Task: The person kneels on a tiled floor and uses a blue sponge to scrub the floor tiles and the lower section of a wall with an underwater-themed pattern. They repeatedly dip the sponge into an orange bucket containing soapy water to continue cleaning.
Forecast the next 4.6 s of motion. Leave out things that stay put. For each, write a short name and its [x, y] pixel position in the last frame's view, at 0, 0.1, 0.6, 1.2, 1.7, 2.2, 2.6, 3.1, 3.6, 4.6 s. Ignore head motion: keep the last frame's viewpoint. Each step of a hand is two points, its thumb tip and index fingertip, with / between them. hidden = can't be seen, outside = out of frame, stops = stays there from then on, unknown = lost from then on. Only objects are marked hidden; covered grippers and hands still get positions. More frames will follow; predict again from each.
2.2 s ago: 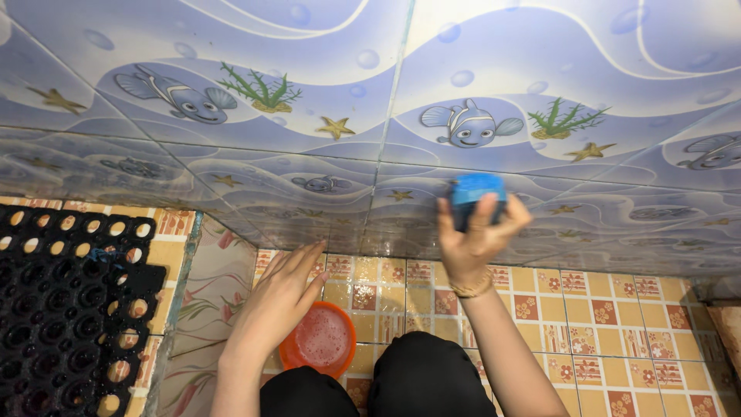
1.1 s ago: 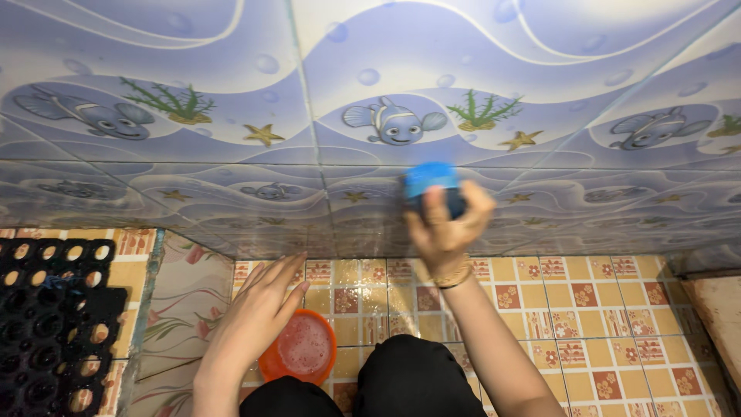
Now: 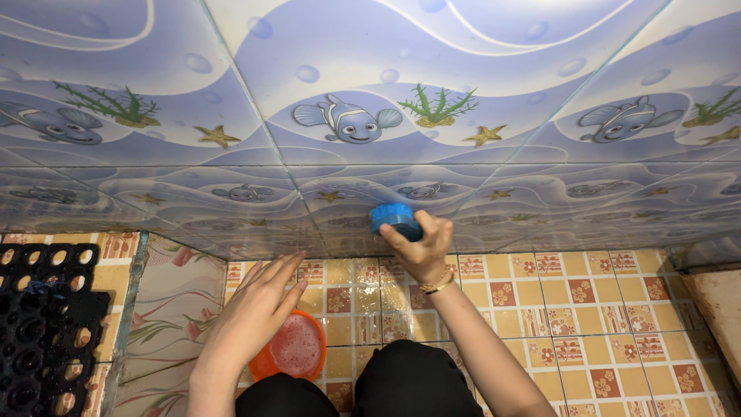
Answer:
blue scrub brush: [396, 220] [413, 210] [417, 221] [396, 228] [372, 229] [359, 229] [365, 209] [365, 205] [354, 219] [382, 238]
left hand: [300, 285]/[297, 253] [300, 283]/[297, 251] [300, 286]/[294, 252] [296, 290]/[290, 257] [293, 290]/[287, 257] [287, 290]/[282, 257] [282, 291]/[278, 257] [278, 293]/[275, 257] [277, 294]/[274, 260] [305, 284]/[303, 252]
right hand: [381, 221]/[383, 224] [399, 215]/[407, 215] [400, 223]/[410, 222] [390, 233]/[379, 233] [367, 234]/[351, 233] [361, 230]/[336, 235] [359, 218]/[345, 219] [358, 215]/[344, 218] [350, 228]/[335, 227] [387, 244]/[365, 246]

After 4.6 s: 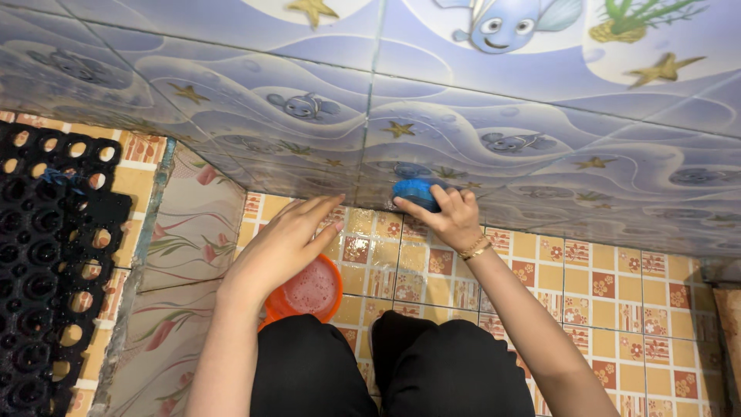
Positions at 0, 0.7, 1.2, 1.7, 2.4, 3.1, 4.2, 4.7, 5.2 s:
blue scrub brush: [416, 195] [456, 192] [465, 200] [473, 206] [500, 193] [482, 181] [407, 149] [397, 142] [308, 243]
left hand: [338, 226]/[337, 192] [365, 226]/[365, 194] [362, 226]/[360, 196] [361, 227]/[359, 194] [356, 230]/[354, 196] [355, 228]/[354, 195] [333, 227]/[331, 193] [317, 226]/[317, 194] [268, 249]/[263, 221]
right hand: [418, 202]/[397, 200] [446, 195]/[442, 197] [456, 206]/[454, 202] [459, 213]/[464, 201] [477, 200]/[496, 193] [455, 187]/[464, 184] [398, 167]/[380, 157] [391, 155]/[371, 143] [311, 263]/[286, 226]

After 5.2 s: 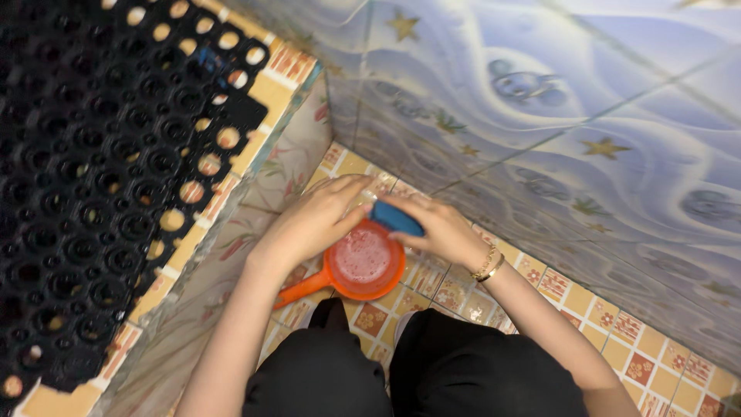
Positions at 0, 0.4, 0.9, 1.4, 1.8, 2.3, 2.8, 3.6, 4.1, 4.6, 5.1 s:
blue scrub brush: [396, 219] [353, 245] [361, 224] [364, 234] [399, 171] [423, 196] [390, 239] [417, 207] [492, 188] [443, 232] [478, 222]
orange plastic water dipper: [364, 259] [363, 260] [375, 236] [380, 222] [374, 216] [386, 217] [403, 230] [410, 227] [427, 231] [445, 241] [454, 246]
left hand: [365, 210]/[364, 180] [332, 238]/[323, 241] [347, 223]/[334, 244] [347, 217]/[338, 239] [339, 215]/[333, 228] [351, 214]/[345, 229] [370, 223]/[360, 239] [375, 223]/[365, 238] [390, 224]/[378, 240] [409, 232]/[398, 239] [419, 234]/[412, 241]
right hand: [391, 239]/[381, 193] [359, 262]/[364, 235] [372, 242]/[368, 215] [360, 241]/[362, 228] [396, 194]/[392, 162] [422, 219]/[424, 183] [401, 258]/[399, 227] [417, 217]/[422, 201] [496, 211]/[507, 191] [450, 241]/[450, 223] [475, 234]/[490, 210]

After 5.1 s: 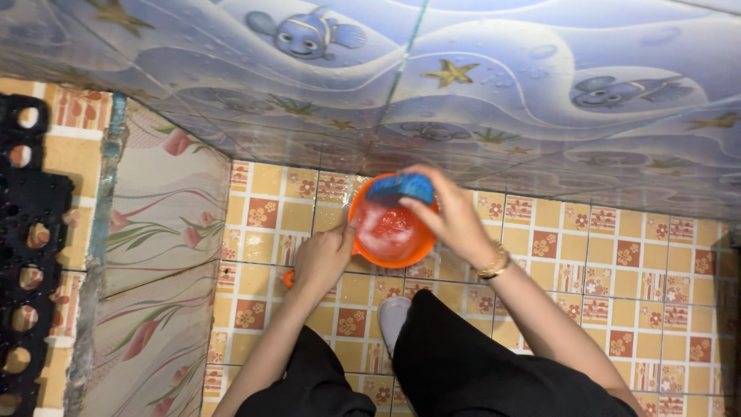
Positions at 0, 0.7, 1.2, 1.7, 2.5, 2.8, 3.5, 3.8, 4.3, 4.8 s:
blue scrub brush: [401, 190] [439, 212] [425, 210] [531, 191] [455, 207] [526, 186] [412, 231] [415, 188] [366, 213] [320, 215]
orange plastic water dipper: [394, 221] [424, 223] [422, 216] [443, 222] [441, 228] [444, 223] [426, 230] [403, 226] [374, 220] [329, 216]
left hand: [353, 224]/[353, 232] [386, 220]/[377, 233] [380, 215]/[380, 218] [404, 221]/[398, 222] [401, 221]/[397, 229] [404, 220]/[401, 225] [386, 225]/[381, 237] [364, 222]/[361, 233] [332, 224]/[337, 241] [289, 235]/[302, 246]
right hand: [403, 203]/[407, 173] [439, 225]/[436, 197] [429, 219]/[434, 190] [530, 211]/[547, 179] [463, 217]/[468, 187] [532, 208]/[543, 177] [406, 242]/[408, 218] [427, 206]/[427, 172] [377, 226]/[368, 198] [320, 217]/[322, 193]

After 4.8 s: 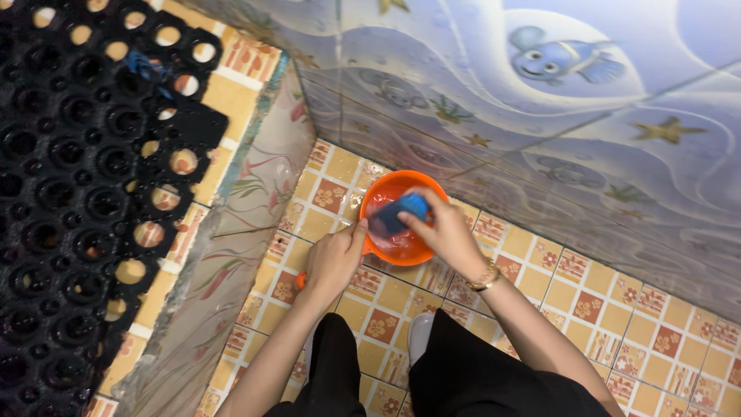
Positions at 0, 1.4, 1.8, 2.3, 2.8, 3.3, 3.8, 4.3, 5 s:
blue scrub brush: [399, 214] [350, 253] [351, 245] [405, 151] [390, 146] [367, 145] [358, 149] [387, 151] [406, 175]
orange plastic water dipper: [404, 218] [349, 250] stops
left hand: [362, 224]/[365, 239] [341, 246]/[324, 206] [328, 230]/[320, 198] [356, 228]/[345, 194] [356, 228]/[344, 192] [353, 233]/[343, 195] stops
right hand: [400, 217]/[407, 194] [360, 250]/[354, 236] [372, 262]/[362, 227] [418, 171]/[391, 156] [398, 167]/[373, 154] [373, 171]/[348, 152] [373, 174]/[344, 153] [396, 175]/[373, 157] [412, 194]/[387, 178]

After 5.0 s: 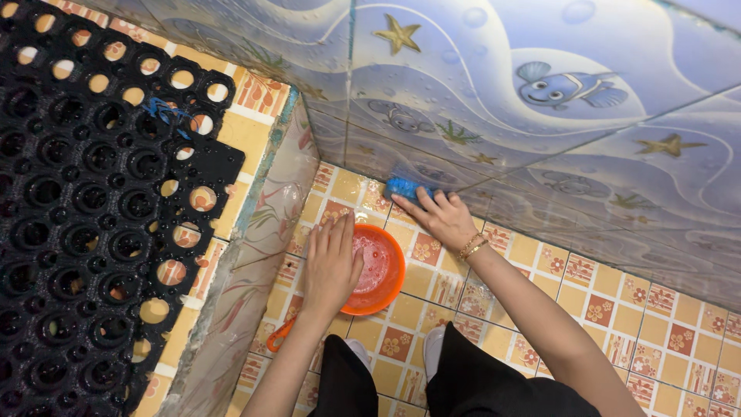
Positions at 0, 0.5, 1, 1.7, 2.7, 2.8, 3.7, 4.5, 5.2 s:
blue scrub brush: [411, 191] [420, 195] [434, 196] [449, 191] [438, 177] [434, 166] [381, 155] [409, 179] [445, 189]
left hand: [361, 253]/[348, 214] [368, 249]/[355, 215] [390, 249]/[385, 220] [397, 251]/[388, 220] [392, 250]/[387, 219] [387, 249]/[382, 218] [370, 248]/[363, 214] [371, 247]/[365, 214] [393, 247]/[387, 222]
right hand: [418, 209]/[393, 195] [424, 215]/[404, 199] [434, 213]/[419, 198] [458, 200]/[434, 190] [442, 190]/[419, 179] [444, 185]/[420, 174] [400, 171]/[365, 159] [414, 194]/[391, 181] [442, 208]/[433, 194]

